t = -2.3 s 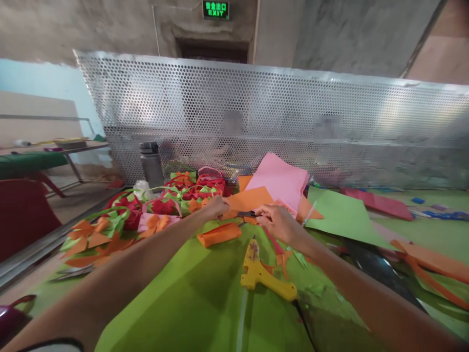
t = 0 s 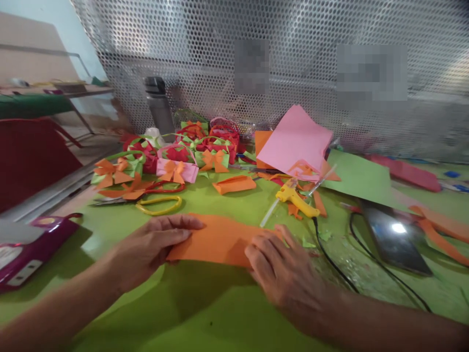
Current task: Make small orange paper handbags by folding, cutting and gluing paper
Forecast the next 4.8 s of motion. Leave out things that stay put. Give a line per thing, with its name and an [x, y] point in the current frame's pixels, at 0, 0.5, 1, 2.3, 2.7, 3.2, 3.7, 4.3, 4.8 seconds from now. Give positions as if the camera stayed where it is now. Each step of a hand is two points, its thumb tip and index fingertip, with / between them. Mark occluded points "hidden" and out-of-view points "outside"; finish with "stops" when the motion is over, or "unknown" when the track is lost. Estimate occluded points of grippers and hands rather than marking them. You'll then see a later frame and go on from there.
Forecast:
orange paper sheet: [218, 241] [239, 245] [235, 259] [238, 265] [239, 265] [237, 264] [237, 264] [228, 261] [232, 259]
left hand: [194, 235]/[200, 225] [231, 265]/[229, 257] [214, 259]/[205, 271] [232, 297]/[250, 277] [232, 295]/[245, 271] [228, 290]/[240, 273] [222, 293]/[236, 273] [216, 298]/[225, 265] [209, 285]/[233, 268]
right hand: [252, 266]/[248, 258] [267, 258]/[263, 268] [274, 264]/[279, 276] [264, 263]/[274, 276] [261, 261]/[273, 272] [257, 257]/[271, 269] [256, 256]/[271, 268] [256, 252]/[266, 263] [269, 253]/[281, 268]

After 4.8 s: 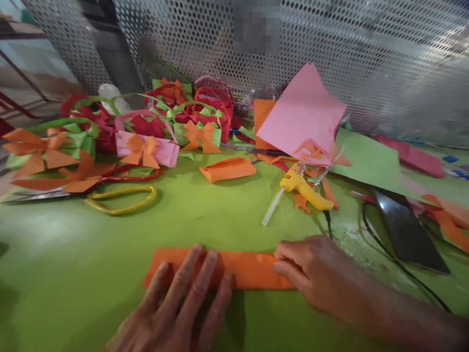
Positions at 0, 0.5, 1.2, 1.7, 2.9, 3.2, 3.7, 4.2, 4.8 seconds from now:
orange paper sheet: [226, 269] [225, 269] [232, 270] [223, 268] [212, 253] [202, 250] [203, 246] [188, 258] [200, 254]
left hand: [195, 308]/[228, 282] [200, 306]/[234, 283] [218, 314]/[238, 282] [228, 316]/[249, 274] outside/[229, 256] [234, 351]/[232, 254] [220, 341]/[216, 250] [264, 351]/[240, 250] [221, 351]/[207, 248]
right hand: [273, 258]/[288, 277] [278, 260]/[289, 274] [286, 262]/[282, 272] [273, 287]/[244, 269] [281, 225]/[274, 222] [229, 335]/[221, 267] [252, 293]/[263, 252] [241, 258]/[240, 269] [217, 272]/[231, 279]

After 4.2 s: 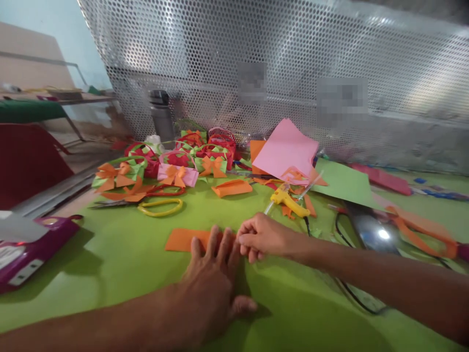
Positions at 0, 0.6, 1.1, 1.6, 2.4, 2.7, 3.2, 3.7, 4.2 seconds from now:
orange paper sheet: [207, 242] [214, 242] [217, 242] [219, 243] [225, 236] [223, 235] [232, 238] [228, 237] [222, 235]
left hand: [259, 303]/[242, 242] [229, 307]/[218, 242] [223, 302]/[214, 243] [220, 300]/[214, 244] unknown
right hand: [242, 242]/[242, 248] [226, 253]/[236, 256] [249, 255]/[259, 260] [270, 256]/[282, 264] [257, 265]/[246, 263] [255, 263]/[245, 261] [245, 285]/[250, 268] [245, 285]/[243, 261] [245, 282]/[245, 263]

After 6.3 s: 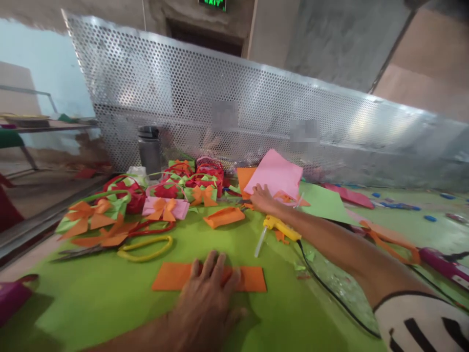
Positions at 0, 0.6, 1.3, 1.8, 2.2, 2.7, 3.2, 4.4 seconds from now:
orange paper sheet: [210, 278] [216, 268] [227, 288] [226, 289] [221, 284] [221, 284] [205, 268] [189, 264]
black and yellow utility knife: hidden [275, 169] [277, 229] [277, 235] [279, 235] [285, 229] [278, 231] [266, 252]
stack of pink paper: [276, 175] [269, 185] [279, 182] stops
left hand: [239, 312]/[237, 273] [246, 313]/[239, 260] [217, 244]/[220, 251] [219, 242]/[219, 246] [229, 219]/[232, 217] [252, 199]/[259, 186] [240, 329]/[255, 274] [224, 304]/[235, 255]

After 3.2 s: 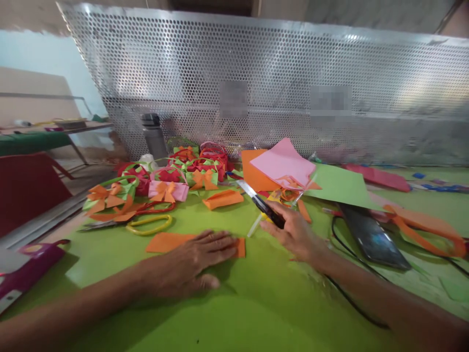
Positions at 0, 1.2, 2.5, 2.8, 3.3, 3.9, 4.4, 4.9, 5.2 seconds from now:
orange paper sheet: [196, 244] [184, 240] stops
black and yellow utility knife: [270, 212] [260, 233] [270, 233] [268, 235] [265, 243] [262, 244] stops
left hand: [219, 299]/[241, 253] [210, 276]/[225, 234] [209, 259]/[224, 234] [208, 258]/[223, 235] [207, 280]/[223, 234] [204, 291]/[223, 236] [205, 294]/[222, 234] unknown
right hand: [262, 223]/[264, 217] [266, 245]/[260, 235] [278, 244]/[272, 237] [276, 246]/[269, 236] [276, 253]/[276, 246] [271, 255]/[271, 251] [273, 254]/[271, 252] [270, 255]/[269, 253] [267, 253]/[268, 254]

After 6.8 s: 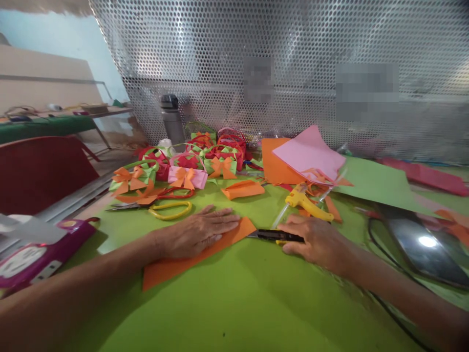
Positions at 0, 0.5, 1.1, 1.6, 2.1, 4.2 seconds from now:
orange paper sheet: [200, 251] [201, 253] [203, 253] [204, 253] [207, 251] [211, 237]
black and yellow utility knife: [277, 236] [275, 241] [263, 250] [251, 256] [232, 267] [235, 208]
left hand: [223, 238]/[243, 223] [222, 237]/[243, 224] [221, 238]/[243, 225] [222, 239]/[242, 226] [220, 241]/[242, 227] [236, 260]/[239, 251]
right hand: [286, 244]/[285, 244] [282, 250]/[282, 248] [270, 260]/[271, 258] [259, 269]/[258, 262] [240, 281]/[243, 276] [248, 212]/[247, 210]

